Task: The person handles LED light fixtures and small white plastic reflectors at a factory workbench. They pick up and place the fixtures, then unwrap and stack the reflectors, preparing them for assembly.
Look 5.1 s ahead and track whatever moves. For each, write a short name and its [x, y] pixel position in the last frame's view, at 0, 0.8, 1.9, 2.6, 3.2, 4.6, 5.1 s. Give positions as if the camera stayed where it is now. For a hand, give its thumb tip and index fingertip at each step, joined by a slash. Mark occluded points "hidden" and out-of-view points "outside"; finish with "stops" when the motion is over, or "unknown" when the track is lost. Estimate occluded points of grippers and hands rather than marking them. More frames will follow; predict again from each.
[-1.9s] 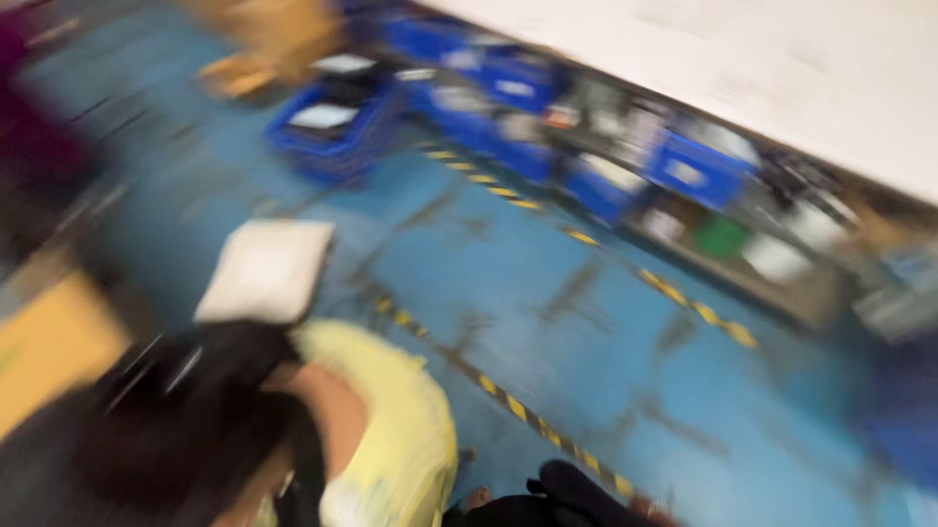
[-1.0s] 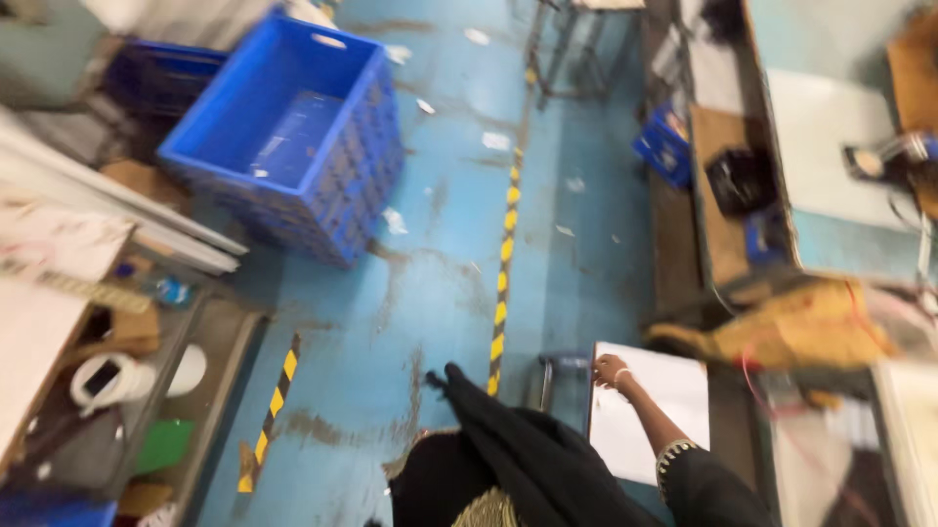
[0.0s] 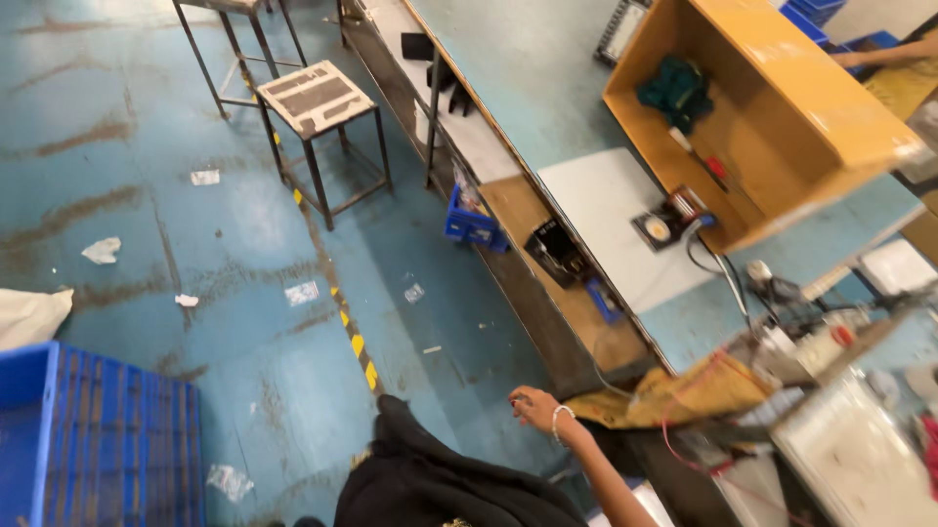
left hand: [315, 468]/[319, 472] [293, 169]/[294, 174] outside outside outside outside outside
right hand: [514, 405]/[509, 402] [415, 120]/[408, 113] outside outside outside outside outside

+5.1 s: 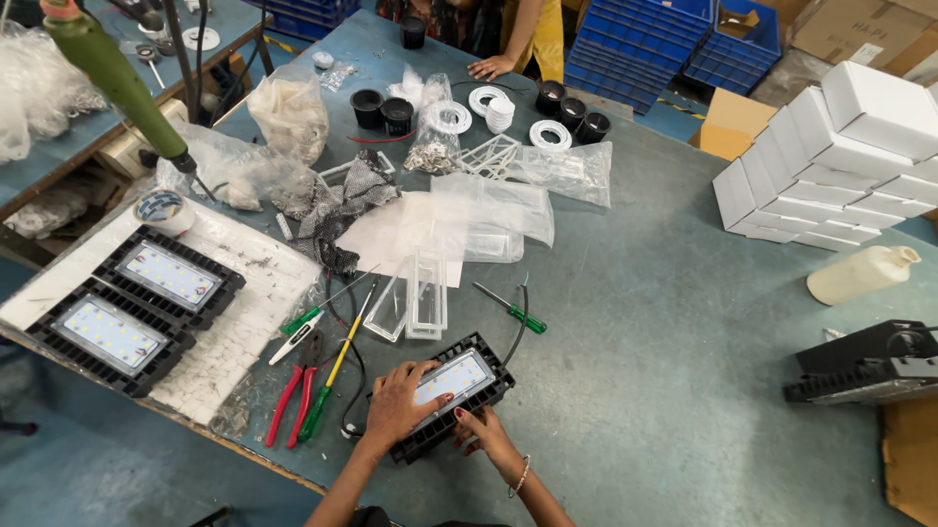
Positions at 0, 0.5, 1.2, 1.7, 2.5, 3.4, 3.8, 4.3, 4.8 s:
black LED floodlight fixture: [450, 389] [446, 389] [444, 385] [443, 381] [444, 386] [434, 394] [430, 405] [474, 432] [526, 456]
left hand: [447, 400]/[433, 364] [448, 396]/[433, 364] [441, 386]/[431, 362] [441, 383]/[430, 363] [441, 383]/[431, 363] [440, 384]/[428, 366] [440, 383]/[429, 367] [454, 413]/[437, 391] [492, 442]/[475, 418]
right hand: [460, 410]/[462, 411] [459, 410]/[461, 409] [459, 410]/[461, 405] [459, 409]/[461, 403] [460, 409]/[461, 405] [461, 410]/[466, 410] [462, 407]/[465, 409] [472, 429]/[470, 421] [496, 451]/[490, 439]

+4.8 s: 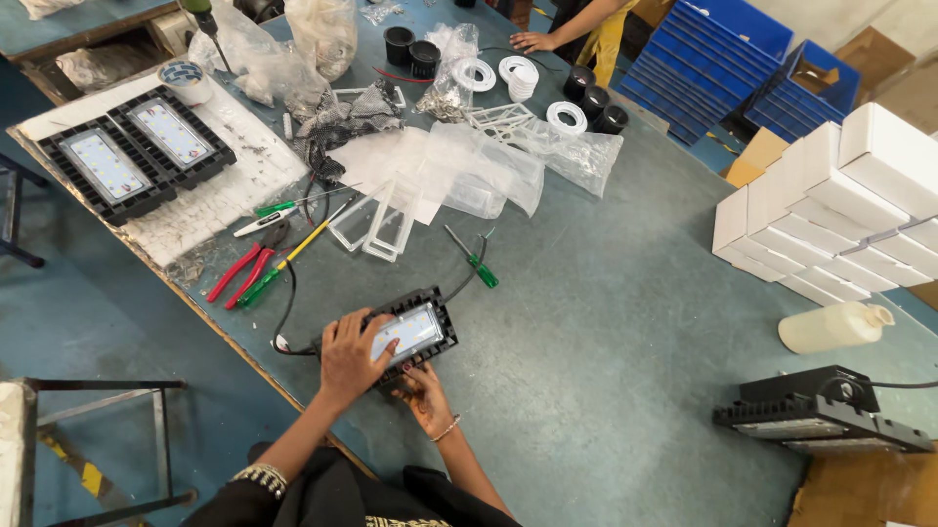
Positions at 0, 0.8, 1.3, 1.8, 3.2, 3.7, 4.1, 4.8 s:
black LED floodlight fixture: [402, 337] [410, 337] [441, 357] [436, 364] [418, 342] [417, 342] [418, 345] [416, 350]
left hand: [395, 341]/[386, 316] [375, 341]/[372, 305] [269, 342]/[284, 318] [207, 338]/[220, 326] [213, 333]/[216, 324] [226, 335]/[229, 327] [251, 336]/[252, 325] [299, 352]/[303, 332]
right hand: [410, 369]/[410, 360] [410, 361]/[412, 349] [421, 354]/[426, 348] [416, 345]/[447, 352] [374, 299]/[421, 283] [375, 299]/[422, 283] [380, 304]/[428, 289] [393, 313]/[441, 305]

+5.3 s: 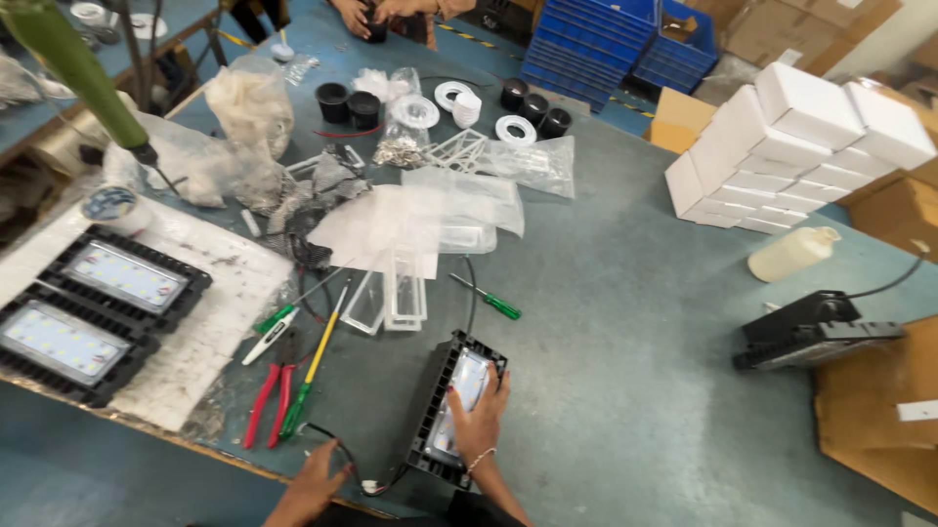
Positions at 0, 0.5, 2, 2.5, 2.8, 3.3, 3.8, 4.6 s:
black LED floodlight fixture: [459, 407] [457, 404] [676, 453] [678, 438] stops
stack of wrapped white reflectors: [466, 108] [466, 108] [466, 108] [466, 108] [465, 107] [451, 271] [481, 370] [491, 366]
left hand: [359, 462]/[343, 430] [336, 435]/[319, 427] [369, 293]/[379, 293] [461, 132]/[457, 102] [467, 126]/[464, 112] [441, 292]/[441, 278] [473, 392]/[472, 348] [480, 424]/[479, 416]
right hand: [453, 390]/[496, 363] [452, 389]/[494, 361] [678, 404]/[731, 421] [473, 342]/[490, 325] unknown

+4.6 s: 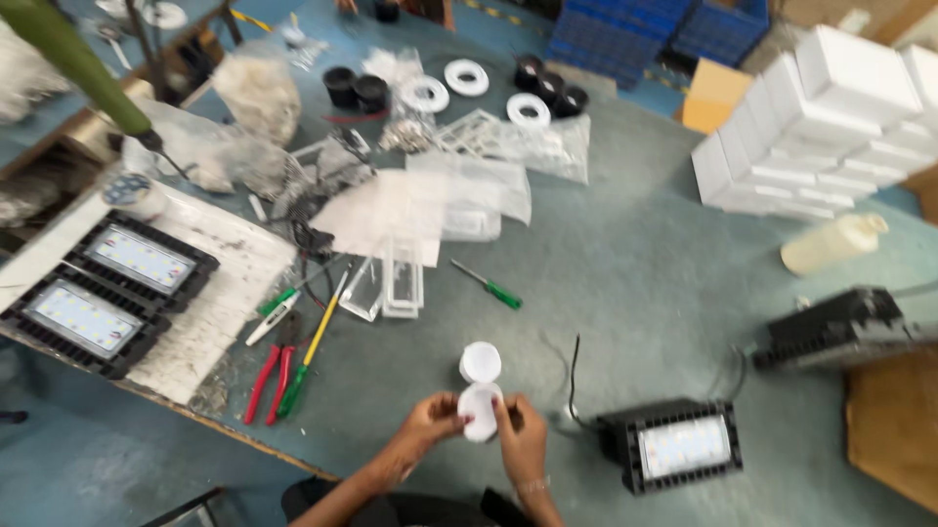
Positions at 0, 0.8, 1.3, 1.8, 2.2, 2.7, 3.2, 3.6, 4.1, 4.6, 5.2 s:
small round reflector cup: [481, 411] [427, 385] [416, 371] [440, 391] [443, 403] [445, 403] [530, 393] [514, 374] stops
small round reflector cup: hidden hidden hidden hidden hidden hidden hidden hidden [484, 355] [482, 391] [447, 383]
white tissue wrapper: [481, 411] [452, 389] [447, 383] [456, 404] [452, 421] [441, 401] [399, 364] [393, 393] [415, 409] [424, 438] [416, 436]
white tissue wrapper: hidden hidden hidden hidden hidden hidden hidden hidden [484, 355] [482, 391] [450, 382]
left hand: [463, 419]/[466, 410] [434, 383]/[449, 386] [415, 355]/[441, 360] [429, 368]/[455, 373] [439, 377]/[464, 387] [433, 375]/[448, 390] [398, 361]/[402, 348] [395, 378]/[395, 362] [416, 381]/[426, 385] [446, 397]/[459, 397] [441, 396]/[446, 393]
right hand: [497, 404]/[498, 416] [470, 407]/[468, 397] [472, 409]/[472, 391] [492, 376]/[490, 386] [475, 398]/[474, 392] [460, 407]/[458, 385] [547, 394]/[553, 397] [506, 364]/[521, 347] [500, 346]/[505, 345] [500, 386]/[504, 374] [457, 396]/[469, 371]

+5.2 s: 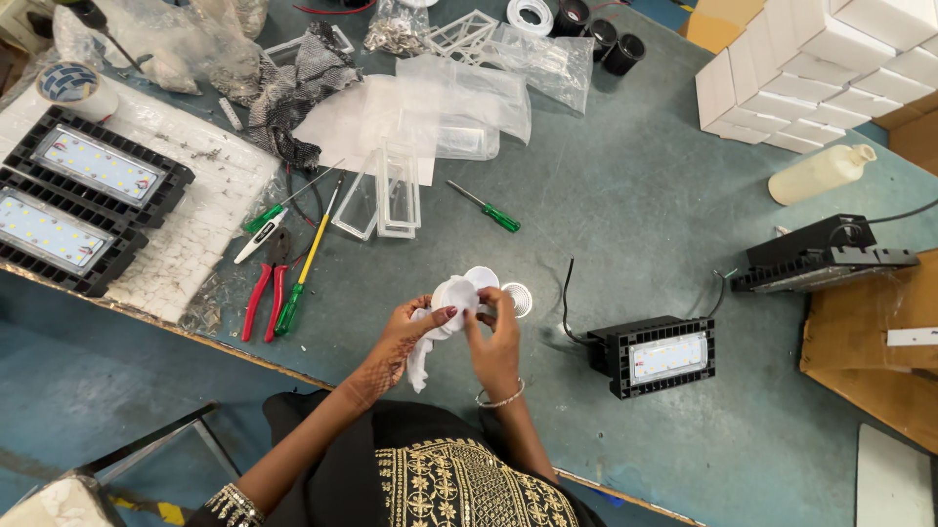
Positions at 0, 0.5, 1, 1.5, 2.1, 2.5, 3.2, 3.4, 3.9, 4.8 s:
small round reflector cup: [453, 302] [454, 303] [473, 307] [473, 335] [475, 344] [463, 368] [516, 295] [522, 295] [521, 291] [519, 283]
small round reflector cup: hidden hidden hidden hidden hidden hidden hidden hidden [484, 281] [492, 305]
white tissue wrapper: [422, 351] [419, 348] [420, 357] [418, 372] [418, 370] [403, 377] [412, 330] [391, 317] [409, 320] [422, 370]
white tissue wrapper: [456, 300] [473, 300] [488, 298] [486, 328] [484, 343] [471, 355] [447, 302] [420, 294] [444, 333] [453, 386]
left hand: [448, 314]/[450, 311] [451, 311]/[450, 308] [455, 315]/[470, 320] [458, 314]/[481, 327] [467, 327]/[477, 329] [463, 333]/[459, 339] [415, 266]/[420, 272] [390, 257]/[392, 254] [418, 288]/[415, 270] [481, 317]/[476, 301]
right hand: [464, 313]/[475, 290] [498, 313]/[499, 301] [517, 319]/[522, 302] [502, 344]/[507, 317] [495, 345]/[502, 324] [474, 357]/[486, 351] [527, 298]/[533, 298] [534, 298]/[540, 301] [490, 286]/[497, 270] [508, 299]/[512, 301]

